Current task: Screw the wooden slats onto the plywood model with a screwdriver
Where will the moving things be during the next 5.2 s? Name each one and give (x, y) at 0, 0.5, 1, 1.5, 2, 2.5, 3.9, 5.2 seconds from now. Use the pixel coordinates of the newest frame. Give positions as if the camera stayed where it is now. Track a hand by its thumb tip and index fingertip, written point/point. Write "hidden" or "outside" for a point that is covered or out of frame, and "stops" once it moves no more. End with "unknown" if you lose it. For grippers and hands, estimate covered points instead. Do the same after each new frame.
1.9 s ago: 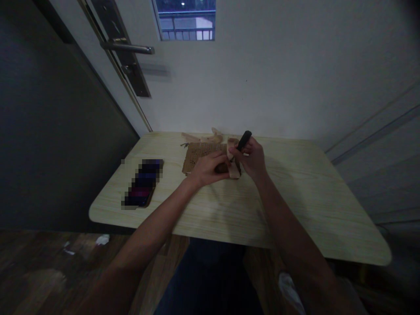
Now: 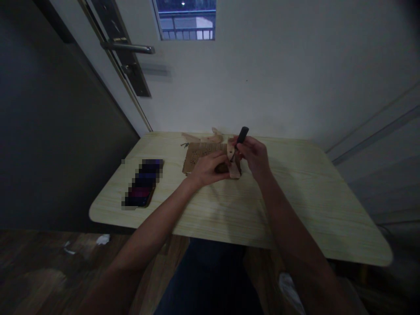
right hand: (234, 144)/(234, 140) (227, 148)/(240, 149) (231, 147)/(232, 145) (228, 147)/(243, 144) (230, 148)/(235, 148) (227, 150)/(238, 145) (234, 147)/(233, 147) (231, 148)/(231, 142)

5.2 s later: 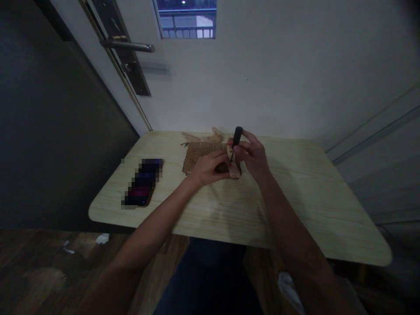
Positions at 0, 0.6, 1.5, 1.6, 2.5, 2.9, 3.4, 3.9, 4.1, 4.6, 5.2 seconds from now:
right hand: (232, 147)/(231, 141) (231, 146)/(229, 143) (232, 145)/(230, 143) (231, 146)/(229, 143) (231, 146)/(233, 143) (223, 149)/(236, 146) (232, 143)/(231, 146) (230, 145)/(232, 137) (223, 148)/(234, 149) (233, 144)/(233, 138) (231, 146)/(241, 141)

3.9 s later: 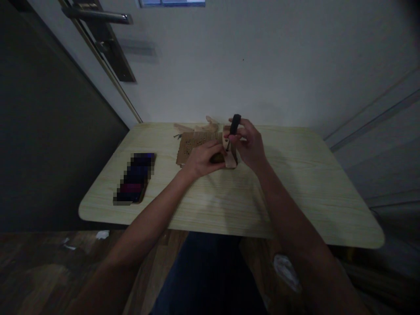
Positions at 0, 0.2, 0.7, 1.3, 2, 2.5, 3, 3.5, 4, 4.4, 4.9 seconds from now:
black-handled screwdriver: (233, 130) (226, 135) (235, 130) (237, 134) (232, 131) (235, 132) (242, 132) (234, 134) (233, 131) (232, 131) (236, 128)
right hand: (225, 134)/(227, 126) (217, 138)/(229, 139) (228, 133)/(228, 127) (225, 136)/(236, 130) (229, 137)/(230, 116) (224, 137)/(233, 115) (235, 134)/(234, 114) (223, 137)/(234, 131) (227, 134)/(237, 144) (226, 135)/(241, 130) (231, 132)/(233, 119)

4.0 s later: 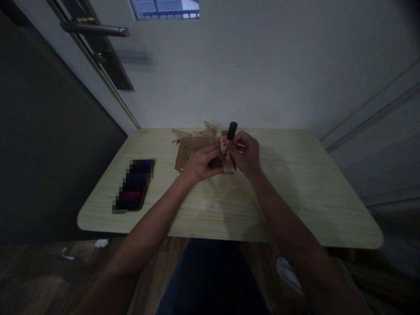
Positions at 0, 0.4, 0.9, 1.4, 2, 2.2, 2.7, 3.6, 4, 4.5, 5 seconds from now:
right hand: (225, 140)/(235, 148) (224, 141)/(238, 135) (228, 138)/(230, 125) (222, 139)/(228, 134) (224, 139)/(228, 134) (222, 139)/(231, 143) (227, 141)/(222, 132) (228, 137)/(231, 120) (228, 138)/(227, 129) stops

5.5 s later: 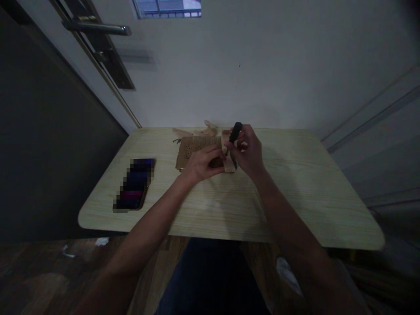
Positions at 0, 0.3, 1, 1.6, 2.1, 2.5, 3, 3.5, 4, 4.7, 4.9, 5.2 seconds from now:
right hand: (223, 142)/(232, 132) (227, 139)/(232, 127) (224, 140)/(231, 130) (223, 141)/(229, 136) (226, 140)/(224, 136) (224, 140)/(228, 134) (221, 143)/(233, 140) (227, 140)/(225, 136) (223, 142)/(228, 132) (218, 145)/(227, 137) (222, 143)/(227, 135) (225, 140)/(224, 138)

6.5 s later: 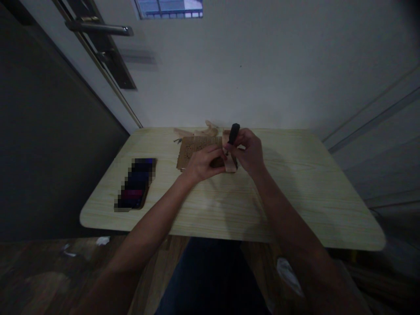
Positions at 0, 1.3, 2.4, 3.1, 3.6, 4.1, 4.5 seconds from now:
right hand: (220, 144)/(233, 140) (223, 141)/(233, 140) (226, 138)/(226, 140) (223, 140)/(228, 136) (220, 142)/(231, 141) (227, 138)/(228, 139) (222, 142)/(235, 140)

